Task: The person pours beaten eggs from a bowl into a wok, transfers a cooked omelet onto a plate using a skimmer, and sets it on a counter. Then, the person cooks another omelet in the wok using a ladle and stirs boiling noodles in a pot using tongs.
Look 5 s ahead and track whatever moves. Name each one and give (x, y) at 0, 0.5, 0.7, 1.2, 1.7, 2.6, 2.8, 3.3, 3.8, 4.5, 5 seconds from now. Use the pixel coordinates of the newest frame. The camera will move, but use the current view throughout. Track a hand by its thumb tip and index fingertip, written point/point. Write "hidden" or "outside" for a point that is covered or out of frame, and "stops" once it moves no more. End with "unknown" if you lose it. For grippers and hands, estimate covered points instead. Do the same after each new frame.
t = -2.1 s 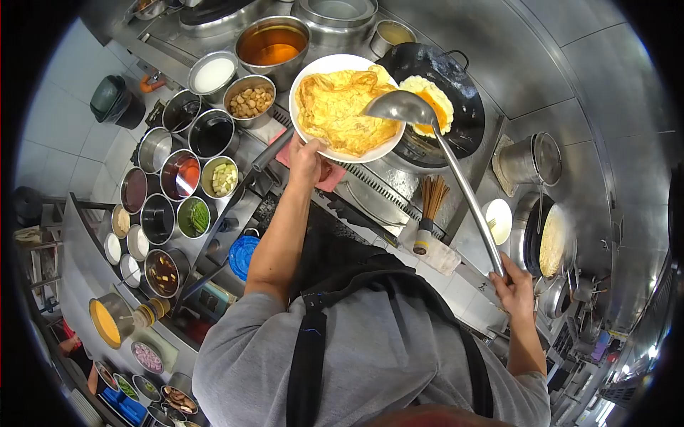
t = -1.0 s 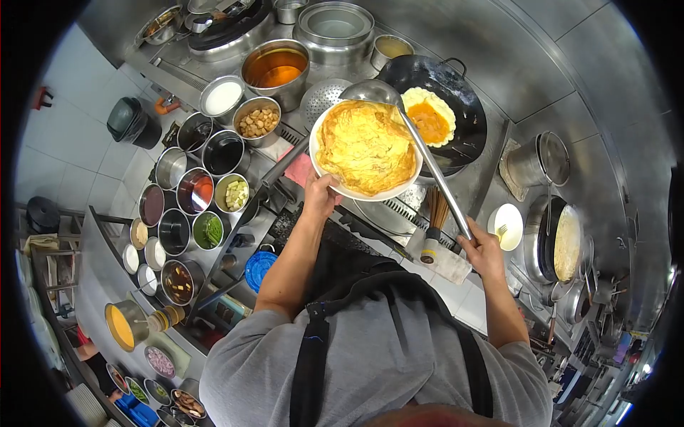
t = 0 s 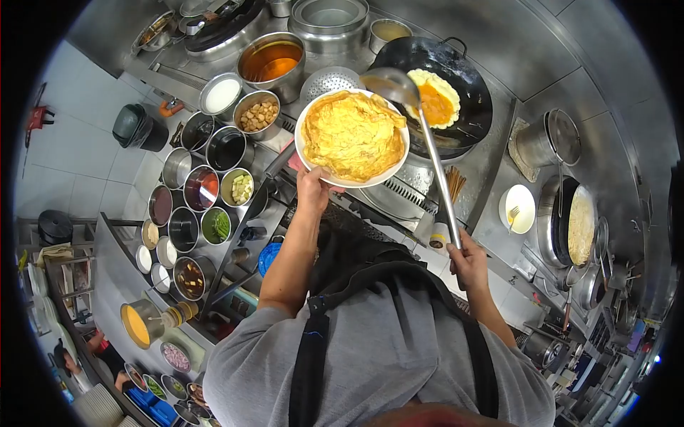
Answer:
white round plate: (352, 139) (365, 145) (383, 157) (489, 221) (529, 390) outside outside outside outside outside outside
golden cooked omelet: (353, 137) (365, 142) (385, 153) (493, 220) (530, 391) outside outside outside outside outside outside
long metal ladle: (433, 152) (504, 203) (490, 226) (454, 249) hidden hidden hidden hidden hidden hidden hidden
left hand: (324, 174)/(323, 151) (335, 183)/(334, 156) (349, 192)/(348, 165) (450, 221)/(463, 201) (530, 371)/(535, 363) outside outside outside outside outside outside
right hand: (450, 248)/(453, 228) (479, 277)/(489, 262) (468, 284)/(479, 272) (460, 289)/(469, 285) outside outside outside outside outside outside outside

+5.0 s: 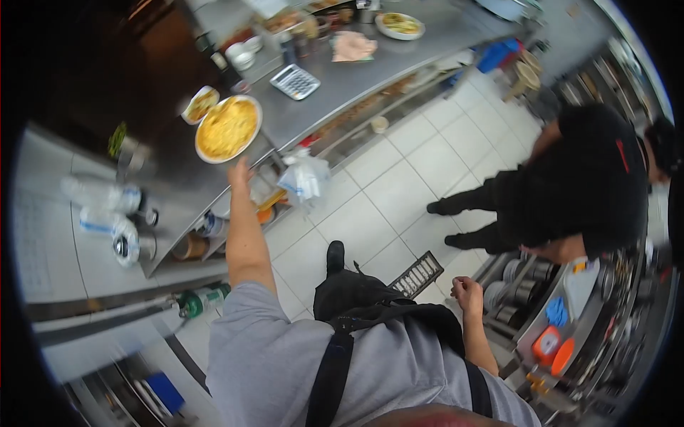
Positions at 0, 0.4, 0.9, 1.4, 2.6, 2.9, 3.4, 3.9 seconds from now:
left hand: (246, 156)/(243, 163) (404, 287)/(404, 279) (481, 379)/(478, 373) (512, 419)/(511, 418) unknown
right hand: (457, 283)/(456, 285) (456, 386)/(453, 386) (457, 414)/(453, 413) outside unknown

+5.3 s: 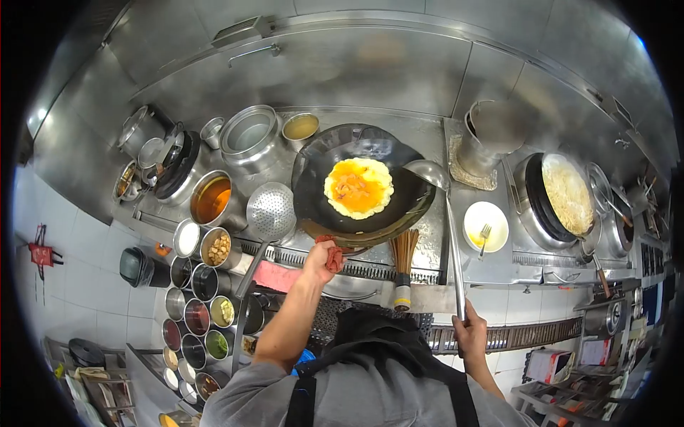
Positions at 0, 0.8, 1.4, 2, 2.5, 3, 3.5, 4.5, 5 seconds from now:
long metal ladle: (454, 246) (438, 272) (426, 280) (426, 280) (426, 280) (437, 267) (446, 249) (221, 208) (379, 147)
black wok with loop handles: (363, 190) (330, 163) (314, 180) (312, 183) (315, 181) (336, 179) (349, 169) stops
runny half-cooked omelet: (359, 188) (340, 162) (324, 179) (319, 185) (323, 183) (340, 182) (357, 167) (347, 173) (347, 173)
small dark red cloth: (331, 255) (305, 218) (294, 242) (290, 247) (291, 246) (302, 232) (324, 228) (296, 389) (277, 335)
left hand: (337, 246)/(337, 236) (304, 214)/(303, 206) (292, 242)/(295, 234) (290, 247)/(291, 238) (292, 247)/(294, 237) (307, 236)/(306, 231) (324, 217)/(329, 222) (305, 389)/(305, 387) (283, 335)/(279, 335)
right hand: (455, 320)/(463, 301) (442, 322)/(452, 308) (394, 309)/(401, 302) (396, 306)/(402, 300) (397, 306)/(401, 300) (428, 324)/(431, 318) (434, 316)/(445, 304) (244, 227)/(244, 224) (386, 193)/(390, 181)

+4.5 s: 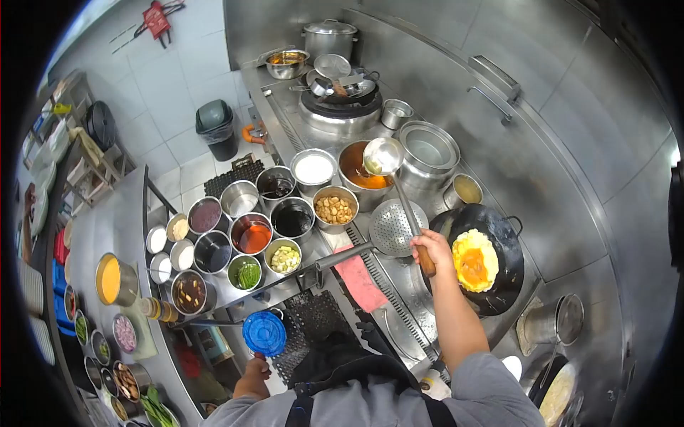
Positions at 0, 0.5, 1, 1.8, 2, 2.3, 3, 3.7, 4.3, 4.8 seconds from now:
long metal ladle: (404, 201) (526, 278) (518, 329) (502, 364) (507, 368) (510, 367) (496, 354) (506, 294) (473, 292) (473, 307)
black wok with loop handles: (477, 259) (477, 259) (477, 259) (476, 265) (473, 277) (483, 289) (475, 265) stops
runny half-cooked omelet: (474, 260) (474, 260) (474, 260) (476, 264) (480, 272) (478, 289) (471, 254) (481, 265) (470, 265) (479, 273)
small dark red cloth: (260, 361) (299, 314) (371, 319) (443, 289) (436, 313) (451, 322) (444, 295) stops
left hand: (267, 367)/(267, 365) (304, 318)/(298, 314) (375, 325)/(372, 324) (448, 290)/(449, 289) (445, 311)/(449, 307) (455, 321)/(458, 315) (450, 292)/(449, 292) stops
right hand: (416, 240)/(414, 236) (514, 315)/(519, 309) (489, 378)/(506, 365) (461, 415)/(476, 404) (464, 421)/(481, 409) (468, 420)/(485, 408) (466, 412)/(481, 397) (491, 338)/(502, 326) (465, 343)/(476, 326) (462, 360)/(473, 342)

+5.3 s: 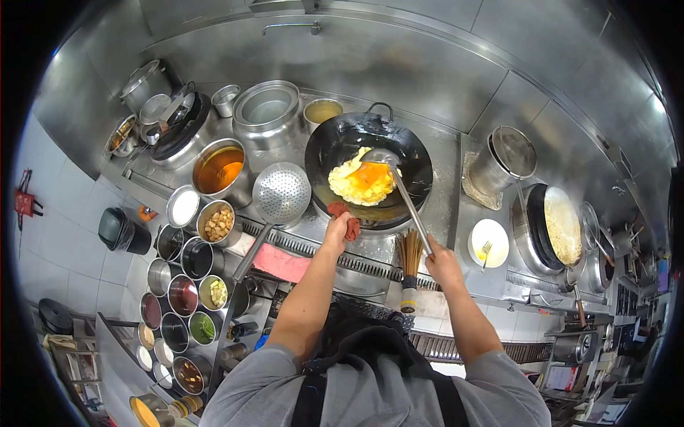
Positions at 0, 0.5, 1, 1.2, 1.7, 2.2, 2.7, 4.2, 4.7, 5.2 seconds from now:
long metal ladle: (408, 203) (378, 200) (402, 206) (400, 230) (429, 226) (395, 243) (420, 244) (438, 281) stops
small dark red cloth: (346, 220) (346, 220) (347, 222) (347, 222) (344, 218) (352, 221) (347, 218) (293, 267) stops
left hand: (351, 214)/(354, 215) (353, 215)/(353, 215) (351, 215)/(352, 215) (352, 214)/(353, 216) (350, 212)/(352, 215) (355, 216)/(354, 219) (353, 215)/(355, 216) (414, 274)/(407, 259) (524, 309)/(528, 300) (441, 356)/(435, 360)
right hand: (429, 258)/(430, 235) (403, 250)/(400, 227) (421, 268)/(423, 244) (421, 291)/(422, 266) (436, 288)/(442, 265) (418, 303)/(419, 279) (438, 313)/(443, 289) (485, 379)/(487, 377) (498, 386)/(499, 385) (508, 322)/(507, 317)

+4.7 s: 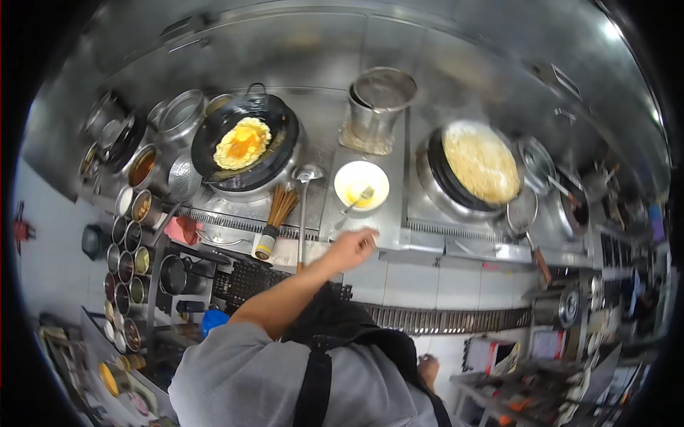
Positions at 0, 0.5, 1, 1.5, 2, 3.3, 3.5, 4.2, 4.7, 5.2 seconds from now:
metal tongs: hidden hidden hidden hidden hidden (243, 349) (289, 280) (376, 336) (326, 319) (299, 305)
left hand: (369, 247)/(375, 235) (287, 303)/(287, 308) (275, 381)/(279, 384) (191, 278)/(190, 281) (188, 266)/(188, 269) (287, 396)/(285, 389) (292, 407)/(275, 404) outside stops
right hand: (419, 357)/(423, 357) (410, 276)/(411, 270) (349, 317)/(349, 315) (340, 323)/(343, 321) (303, 324)/(309, 321) (247, 362)/(234, 348) (305, 326)/(276, 296) (398, 337)/(403, 318) (352, 319)/(356, 295) (330, 294)/(327, 288)

